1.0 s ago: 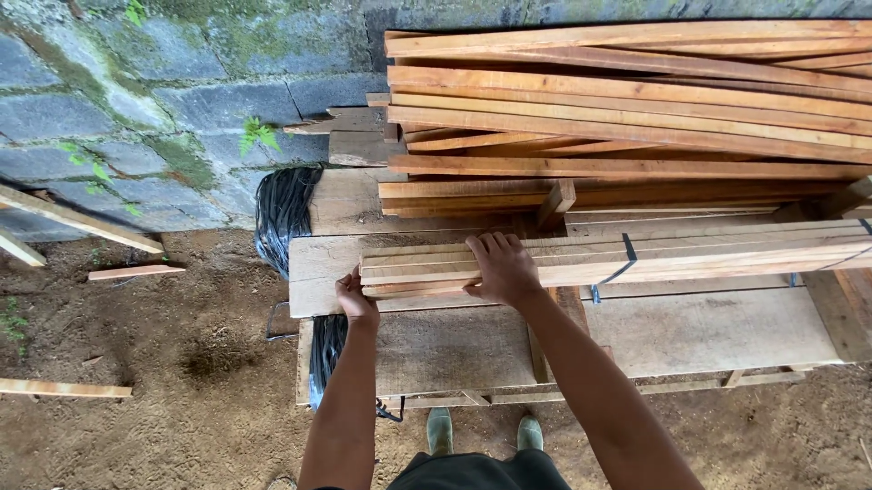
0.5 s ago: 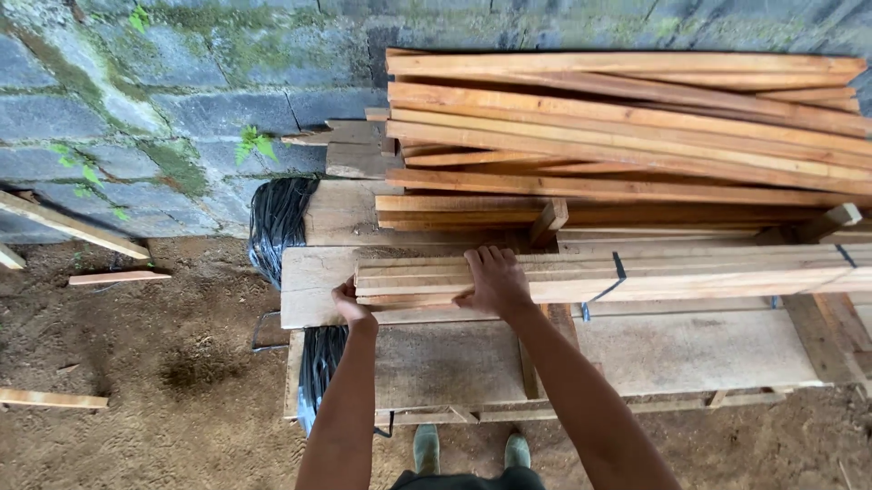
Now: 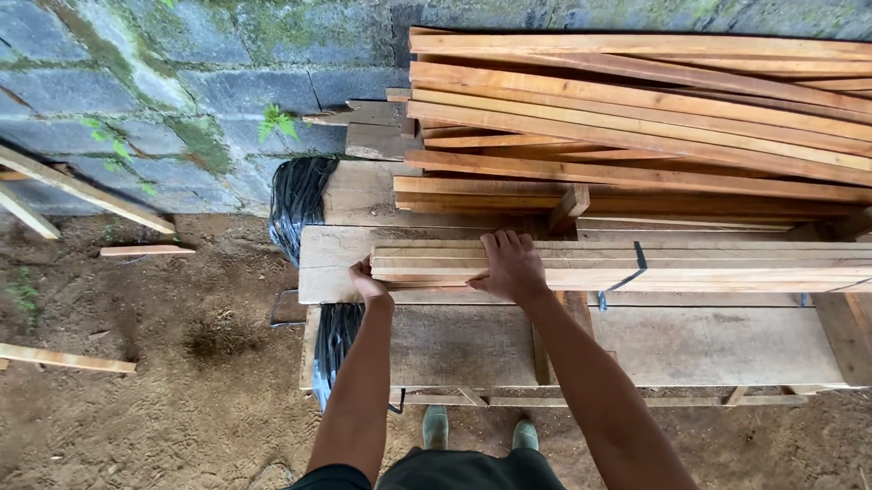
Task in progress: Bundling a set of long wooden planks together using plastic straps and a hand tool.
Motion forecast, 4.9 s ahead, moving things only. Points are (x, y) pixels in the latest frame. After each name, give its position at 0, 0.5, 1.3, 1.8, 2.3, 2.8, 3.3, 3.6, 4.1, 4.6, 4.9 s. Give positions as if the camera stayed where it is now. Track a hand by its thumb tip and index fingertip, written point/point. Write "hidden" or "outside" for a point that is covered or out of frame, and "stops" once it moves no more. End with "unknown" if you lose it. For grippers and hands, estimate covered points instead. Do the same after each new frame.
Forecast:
left hand: (351, 262)/(367, 252) (354, 255)/(368, 248) (366, 241)/(382, 231) (362, 244)/(382, 242) (363, 237)/(371, 230) (441, 222)/(432, 224) (525, 241)/(500, 244) (515, 232)/(493, 236) (530, 231)/(504, 236) (522, 226)/(489, 232) (558, 243)/(533, 235)
right hand: (476, 284)/(487, 241) (477, 281)/(491, 240) (468, 272)/(487, 234) (463, 273)/(488, 233) (466, 275)/(485, 234) (514, 280)/(510, 232) (670, 277)/(678, 233) (666, 272)/(687, 234) (666, 275)/(687, 236) stops

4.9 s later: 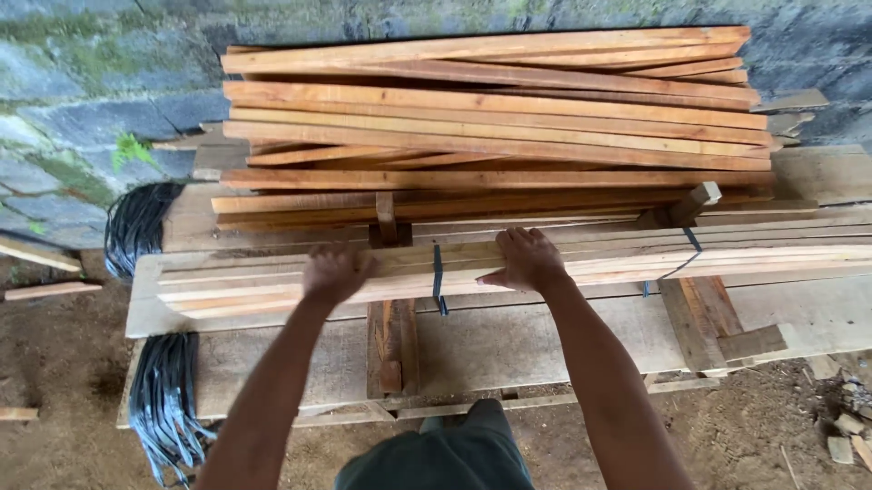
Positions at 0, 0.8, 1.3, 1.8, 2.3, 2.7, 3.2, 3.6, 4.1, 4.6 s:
strapped bundle of pale wooden planks: (559, 260) (565, 263) (566, 261) (566, 262) (572, 287) (571, 278) (556, 253) (550, 253) (559, 253) (553, 243)
left hand: (372, 262)/(352, 256) (497, 286)/(487, 247) (498, 283)/(476, 249) (499, 286)/(476, 251) (506, 315)/(472, 288) (505, 293)/(481, 259) (482, 252)/(462, 228) (487, 249)/(463, 227) (507, 251)/(476, 229) (510, 243)/(476, 217)
right hand: (486, 284)/(504, 247) (592, 282)/(597, 240) (635, 273)/(650, 238) (640, 278)/(654, 246) (647, 300)/(658, 266) (646, 278)/(645, 241) (612, 244)/(621, 214) (612, 243)/(615, 214) (612, 243)/(618, 213) (614, 235)/(620, 209)

